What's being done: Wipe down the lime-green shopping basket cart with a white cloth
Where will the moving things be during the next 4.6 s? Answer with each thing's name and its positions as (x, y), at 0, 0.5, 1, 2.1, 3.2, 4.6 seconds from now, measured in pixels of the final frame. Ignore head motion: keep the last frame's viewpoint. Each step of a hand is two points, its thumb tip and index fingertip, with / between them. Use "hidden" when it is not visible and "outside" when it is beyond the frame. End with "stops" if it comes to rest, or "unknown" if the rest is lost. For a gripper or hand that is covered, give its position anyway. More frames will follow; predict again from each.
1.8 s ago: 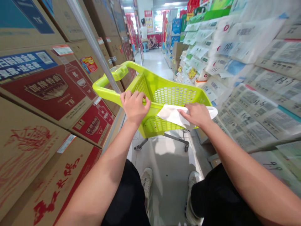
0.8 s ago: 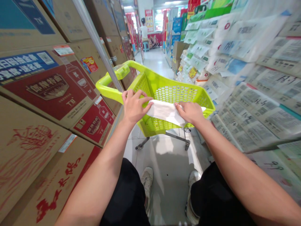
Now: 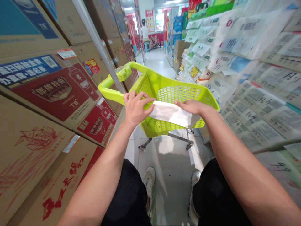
white cloth: (174, 114) (174, 112) (185, 114) (184, 115) (179, 114) (172, 113)
left hand: (153, 104)/(154, 100) (152, 101)/(151, 101) (151, 100)/(151, 103) (149, 99)/(148, 104) (150, 95)/(149, 101) (159, 105)/(150, 104)
right hand: (175, 103)/(182, 111) (169, 107)/(176, 107) (179, 109)/(185, 108) (176, 110)/(183, 110) (171, 108)/(179, 109) (161, 106)/(171, 108)

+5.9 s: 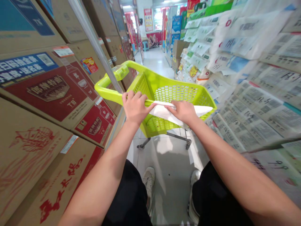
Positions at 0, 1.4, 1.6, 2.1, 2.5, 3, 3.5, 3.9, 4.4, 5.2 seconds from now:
white cloth: (175, 114) (169, 113) (168, 112) (173, 111) (172, 112) (176, 112) (174, 112) (183, 112) (170, 110) (167, 109)
left hand: (157, 103)/(148, 103) (153, 103)/(147, 101) (153, 103)/(147, 102) (159, 104)/(153, 102) (156, 104)/(149, 102) (155, 103)/(150, 102) (142, 104)/(145, 96) (148, 103)/(151, 99) (149, 100)/(148, 97) (154, 101)/(150, 91)
right hand: (165, 107)/(173, 108) (172, 108)/(178, 108) (179, 108)/(183, 108) (166, 107)/(169, 105) (172, 107)/(180, 108) (172, 107)/(181, 108) (171, 107)/(178, 108) (180, 106)/(185, 108) (168, 106)/(173, 107) (155, 106)/(160, 105)

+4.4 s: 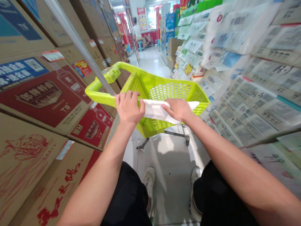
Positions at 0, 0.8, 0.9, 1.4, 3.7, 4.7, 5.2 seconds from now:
lime-green shopping cart: (151, 98) (149, 96) (148, 97) (145, 99) (154, 108) stops
white cloth: (165, 110) (162, 109) (160, 110) (180, 109) (167, 90) (148, 38) (147, 99)
left hand: (142, 100)/(141, 97) (147, 102)/(142, 91) (145, 102)/(140, 92) (139, 98)/(138, 96) (156, 82)/(160, 80) outside (98, 77)/(123, 78)
right hand: (162, 105)/(168, 106) (149, 106)/(154, 105) (148, 108)/(154, 105) (185, 101)/(187, 104) (182, 81)/(164, 72) (181, 30)/(167, 5) (172, 127)/(154, 98)

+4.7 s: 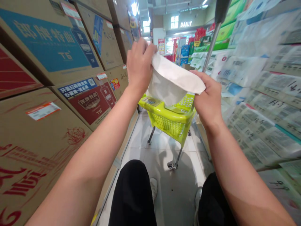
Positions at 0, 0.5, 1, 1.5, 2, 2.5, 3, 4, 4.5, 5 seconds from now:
lime-green shopping cart: (169, 116) (171, 119) (174, 118) (180, 117) (176, 115) (178, 116) (180, 115) (186, 111) (177, 116) (178, 118)
white cloth: (172, 82) (166, 114) (172, 113) (193, 112) (196, 110) (199, 104) (204, 108) (216, 102) (214, 105) (199, 118)
left hand: (156, 56)/(158, 54) (143, 100)/(152, 99) (152, 103)/(152, 103) (166, 105)/(165, 110) (168, 111)/(170, 104) (163, 112)/(165, 99) (157, 105)/(161, 105) (184, 121)/(185, 114) (165, 119)/(163, 109) (179, 117)/(179, 109)
right hand: (190, 84)/(184, 72) (182, 130)/(173, 115) (183, 125)/(185, 120) (203, 116)/(206, 114) (201, 118)/(205, 113) (187, 101)/(184, 106) (179, 109)/(178, 101) (208, 106)/(209, 115) (221, 91)/(211, 104) unknown

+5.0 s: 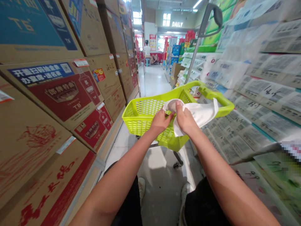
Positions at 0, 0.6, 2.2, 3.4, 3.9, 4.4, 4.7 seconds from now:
white cloth: (192, 116) (179, 128) (174, 133) (183, 122) (167, 129) stops
left hand: (171, 114)/(171, 107) (159, 118)/(163, 114) (163, 113)/(157, 121) unknown

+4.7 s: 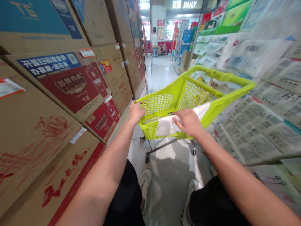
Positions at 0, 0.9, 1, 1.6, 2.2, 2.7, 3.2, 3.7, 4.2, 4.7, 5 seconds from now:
white cloth: (178, 122) (173, 123) (173, 123) (174, 128) (179, 124) (178, 123) (183, 124) (209, 115) (197, 118) (183, 120) (186, 121)
left hand: (142, 109)/(142, 103) (147, 111)/(147, 107) (147, 113)/(147, 107) (145, 118)/(148, 109) (146, 116)/(148, 110) (145, 119)/(149, 109) (147, 116)/(148, 110) (149, 115)/(148, 111) (168, 112)/(170, 123) (171, 121)/(171, 120) (171, 121)/(169, 123)
right hand: (175, 118)/(175, 116) (171, 113)/(175, 113) (171, 112)/(177, 115) (161, 111)/(171, 119) (186, 107)/(188, 107) (165, 116)/(172, 120) (167, 119)/(171, 121) (192, 107)/(192, 111) (188, 110)/(189, 113) (184, 113)/(181, 111) (203, 103)/(201, 104)

